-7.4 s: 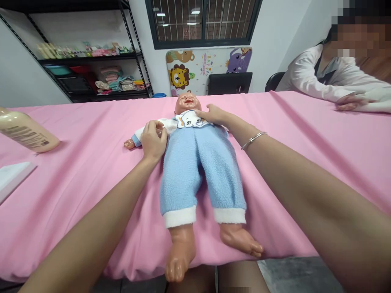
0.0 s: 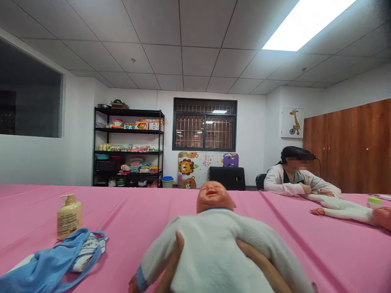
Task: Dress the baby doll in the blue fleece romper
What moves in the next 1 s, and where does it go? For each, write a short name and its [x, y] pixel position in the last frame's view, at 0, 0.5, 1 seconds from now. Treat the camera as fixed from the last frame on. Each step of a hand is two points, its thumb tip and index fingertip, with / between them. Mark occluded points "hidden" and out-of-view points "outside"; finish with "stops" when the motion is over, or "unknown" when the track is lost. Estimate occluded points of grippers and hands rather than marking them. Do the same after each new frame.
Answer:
baby doll in white clothes: hidden [201, 237] [200, 223]

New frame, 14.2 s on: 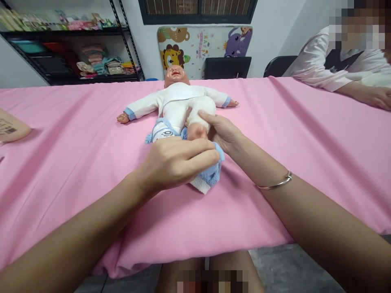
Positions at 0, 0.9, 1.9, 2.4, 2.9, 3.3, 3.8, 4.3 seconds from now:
baby doll in white clothes: [182, 107] [182, 107] [185, 121] stops
blue fleece romper: [195, 159] [190, 147] [201, 146] [193, 145] [199, 148] [192, 143] [189, 147] [189, 146]
left hand: [204, 153]/[211, 158] [185, 114]/[192, 110] [194, 118]/[201, 118] [201, 127]/[194, 120] [197, 125]/[209, 118] [186, 114]/[185, 94] [172, 128]/[171, 115] [172, 122]/[168, 123]
right hand: [191, 108]/[191, 116] [203, 137]/[198, 137] [207, 104]/[205, 111] [210, 113]/[210, 112] unknown

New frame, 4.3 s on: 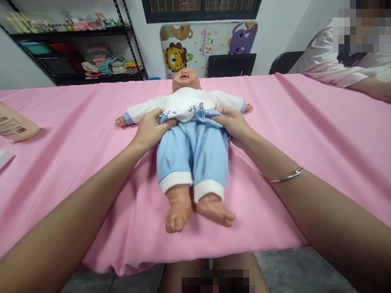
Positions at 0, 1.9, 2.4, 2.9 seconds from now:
blue fleece romper: [193, 145] [190, 136] stops
right hand: [206, 119]/[211, 120] [220, 130]/[214, 121] [217, 118]/[217, 116] [216, 121]/[215, 123]

